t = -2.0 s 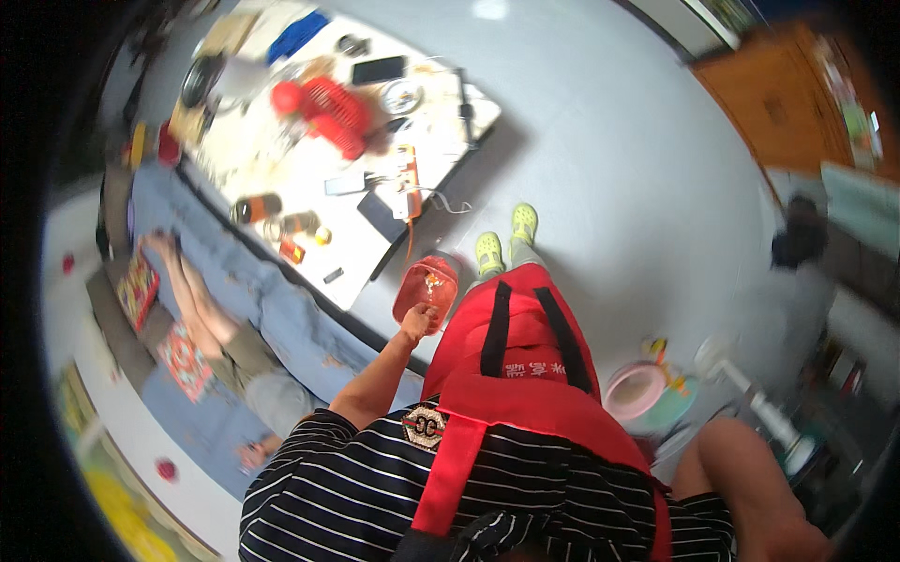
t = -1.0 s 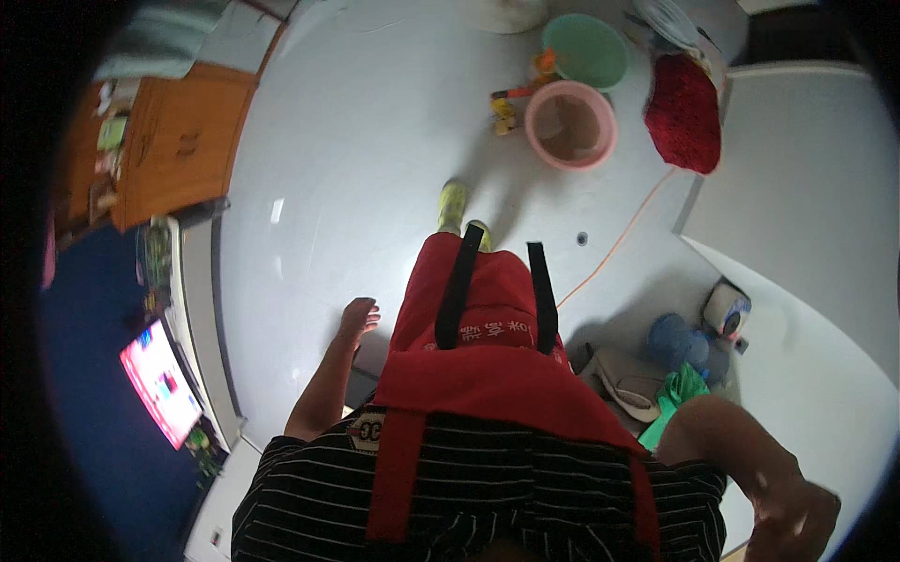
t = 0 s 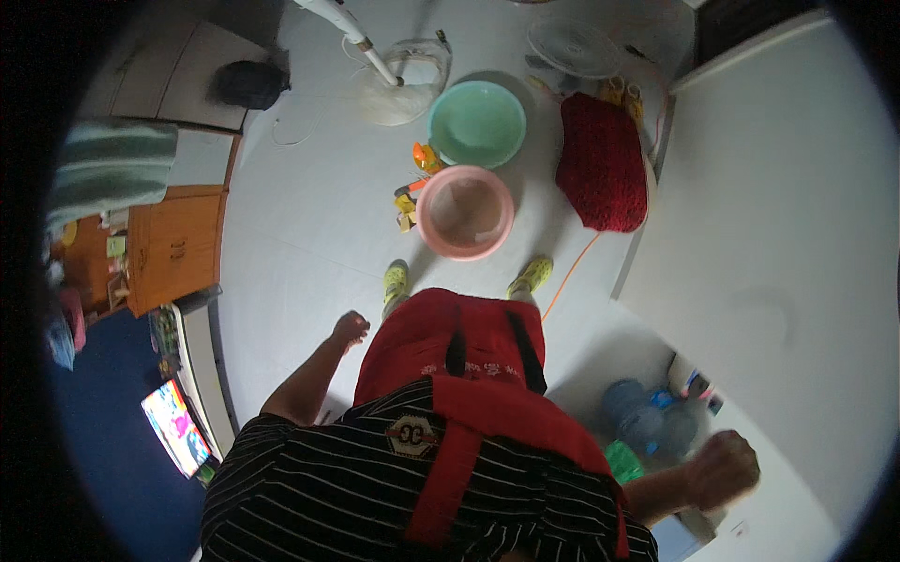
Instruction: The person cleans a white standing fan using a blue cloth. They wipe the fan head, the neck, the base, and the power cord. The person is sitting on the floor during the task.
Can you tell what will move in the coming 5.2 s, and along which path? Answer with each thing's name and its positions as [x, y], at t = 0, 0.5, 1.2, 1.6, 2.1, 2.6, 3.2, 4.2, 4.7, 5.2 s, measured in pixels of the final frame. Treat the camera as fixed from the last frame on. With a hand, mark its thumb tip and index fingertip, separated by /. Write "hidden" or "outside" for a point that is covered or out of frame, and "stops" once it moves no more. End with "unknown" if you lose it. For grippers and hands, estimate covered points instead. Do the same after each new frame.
blue cloth: [308, 513] [308, 513] [308, 513] [308, 513] [308, 513] [308, 513] [308, 513] [308, 513] [313, 510] [269, 547]
left hand: [368, 323]/[364, 323] [453, 322]/[455, 328] [482, 281]/[477, 290] [504, 319]/[512, 331] [470, 397]/[478, 402] [406, 431]/[402, 432] [363, 451]/[368, 448] [282, 449]/[290, 443] [218, 425]/[215, 416] [253, 450]/[259, 446]
right hand: [740, 520]/[731, 509] [789, 341]/[777, 337] [663, 137]/[664, 145] [604, 117]/[611, 117] [496, 139]/[512, 145] [386, 281]/[397, 277] [227, 321]/[231, 320] [278, 461]/[279, 462] [306, 491]/[304, 495] [263, 536]/[270, 540]

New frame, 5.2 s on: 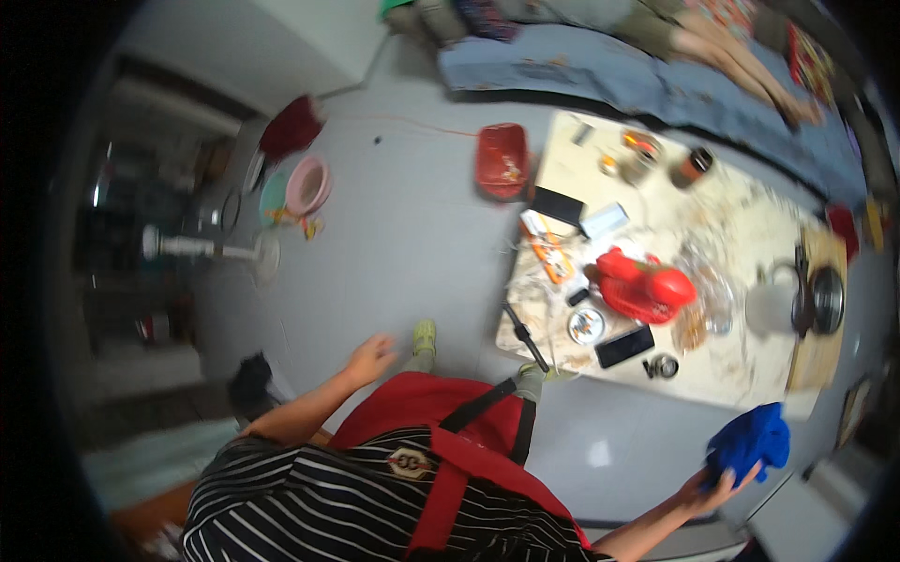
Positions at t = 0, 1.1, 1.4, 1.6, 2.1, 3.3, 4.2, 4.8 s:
blue cloth: [750, 441] [194, 253] [176, 265] [183, 258] [181, 257] [142, 236] [145, 252] [146, 235]
left hand: [396, 360]/[391, 342] [208, 269]/[215, 271] [192, 273]/[201, 276] [184, 297]/[191, 296] [179, 267]/[179, 269] [151, 251]/[150, 246] [150, 239]/[153, 237] [149, 233]/[151, 227]
right hand: [728, 471]/[752, 449] [216, 229]/[218, 236] [194, 255]/[204, 265] [194, 247]/[200, 257] [192, 246]/[198, 252] [147, 239]/[149, 233] [160, 259]/[157, 255] [147, 238]/[147, 231]

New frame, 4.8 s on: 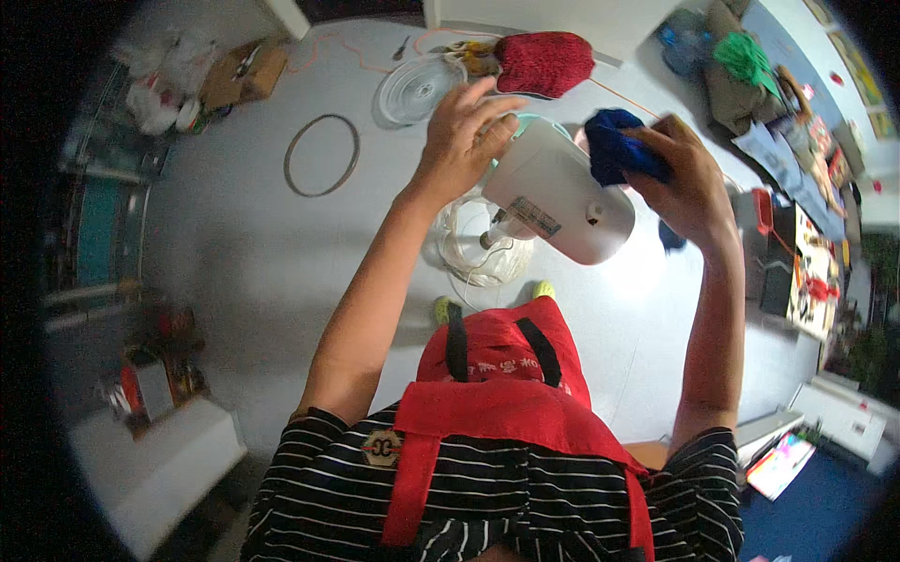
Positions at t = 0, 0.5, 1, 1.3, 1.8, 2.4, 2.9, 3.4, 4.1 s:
blue cloth: [620, 149] [558, 250] [533, 242] [512, 208] [547, 344] [585, 230] [531, 239] [469, 233] [449, 297]
white standing fan: [548, 197] [556, 180] [556, 219] [563, 242] [512, 202] [490, 152] [485, 128] [496, 132] [503, 150]
left hand: [507, 125]/[512, 106] [525, 145]/[536, 129] [555, 136]/[571, 140] [565, 149]/[578, 155] [541, 198]/[589, 150] [512, 214]/[583, 158] [514, 210]/[576, 144] [517, 207]/[577, 141] [522, 212]/[584, 133]
right hand: [631, 174]/[625, 136] [509, 259]/[504, 236] [509, 278]/[550, 216] [489, 232]/[528, 195] [527, 328]/[568, 328] [574, 233]/[578, 218] [509, 237]/[528, 241] [460, 237]/[490, 234] [454, 300]/[469, 290]

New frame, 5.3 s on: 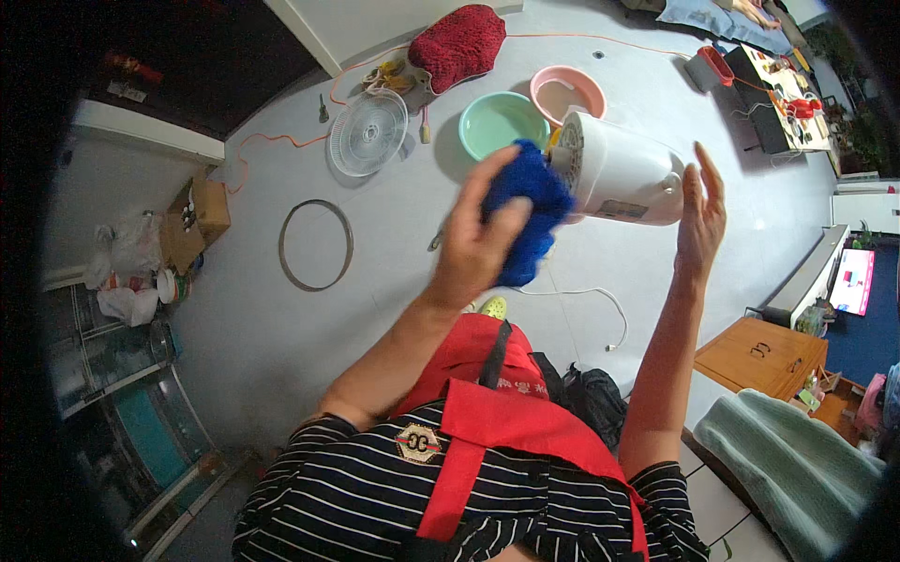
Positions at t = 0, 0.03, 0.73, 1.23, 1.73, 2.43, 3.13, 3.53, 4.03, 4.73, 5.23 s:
blue cloth: [529, 208] [548, 201] [515, 148] [551, 211] [495, 246] [552, 179] [562, 203] [573, 212] [549, 221] [535, 232] [546, 210]
white standing fan: [616, 176] [619, 174] [609, 182] [616, 182] [601, 186] [597, 208] [594, 201] [590, 202] [582, 251] [561, 248] [528, 225]
left hand: [505, 201]/[513, 162] [543, 200]/[534, 148] [531, 93]/[522, 91] [539, 181]/[547, 151] [510, 231]/[513, 209] [545, 199]/[571, 160] [552, 212]/[585, 191] [551, 222]/[592, 205] [537, 225]/[563, 222] [523, 234]/[547, 227] [543, 208]/[546, 203]
right hand: [692, 180]/[693, 159] [689, 170]/[685, 151] [697, 179]/[684, 160] [686, 180]/[680, 165] [698, 186]/[692, 169] [713, 203]/[706, 194] [702, 200]/[702, 197] [710, 219]/[705, 197] [743, 234]/[737, 235] [556, 254]/[589, 263] [545, 240]/[565, 236]

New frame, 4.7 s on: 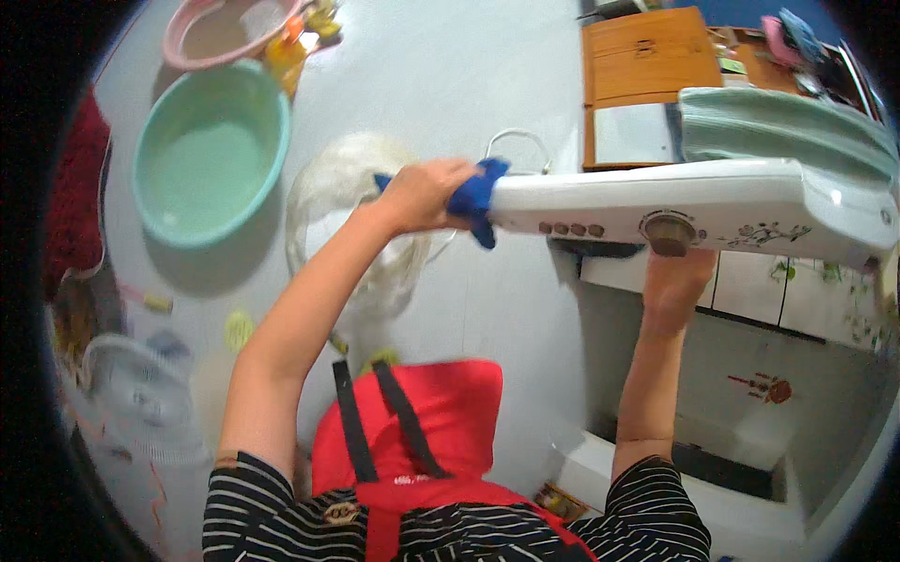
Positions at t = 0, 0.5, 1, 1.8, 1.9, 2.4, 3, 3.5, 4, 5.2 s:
blue cloth: [477, 200] [688, 223] [679, 240] [476, 206] [482, 209] [494, 226] [419, 231] [393, 219] [353, 269] [168, 319]
white standing fan: [633, 208] [524, 226] [539, 212] [605, 172] [605, 173] [560, 185] [503, 168] [488, 173] [491, 186] [487, 197]
left hand: [465, 224]/[481, 174] [649, 215]/[701, 223] [671, 256]/[683, 266] [460, 208]/[459, 216] [469, 213]/[466, 219] [455, 211]/[460, 216] [465, 213]/[461, 168] [403, 212]/[388, 189] [355, 232]/[366, 254] [124, 322]/[135, 302]
right hand: [715, 261]/[696, 196] [606, 225]/[597, 177] [601, 220]/[597, 181] [608, 216]/[592, 173] [606, 220]/[584, 172] [608, 222]/[584, 170] [476, 206]/[469, 189] [445, 211]/[457, 184] [444, 182]/[471, 165] [475, 183]/[481, 172]

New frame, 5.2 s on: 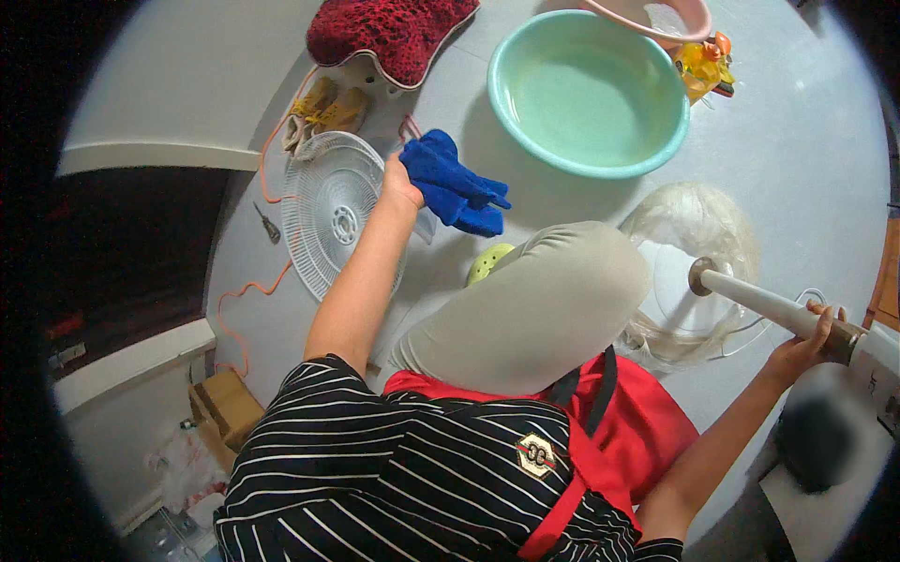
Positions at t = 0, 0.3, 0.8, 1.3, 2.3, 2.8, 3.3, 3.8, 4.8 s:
blue cloth: [453, 183] [477, 196] [522, 201] stops
white standing fan: [823, 333] [818, 332] [838, 345] [839, 315] [829, 439] [796, 501] [776, 519] [764, 511] [784, 454]
clear plastic bag: [689, 260] [689, 260] [689, 260] [678, 254] [694, 282] [707, 316] [699, 346] [692, 396] [688, 436]
left hand: [403, 141]/[429, 140] [450, 154]/[467, 162] [714, 180]/[705, 184] [628, 255]/[623, 238] [647, 214]/[639, 226] [687, 225]/[674, 225] [731, 281]/[721, 268] [733, 378]/[747, 365] [619, 464]/[615, 455]
right hand: [826, 311]/[829, 307] [822, 323]/[834, 315] [817, 310]/[836, 314] [809, 284]/[819, 294] [819, 411]/[830, 408] [785, 504]/[805, 478] [752, 553]/[785, 515] outside/[778, 529] [811, 492]/[819, 478]

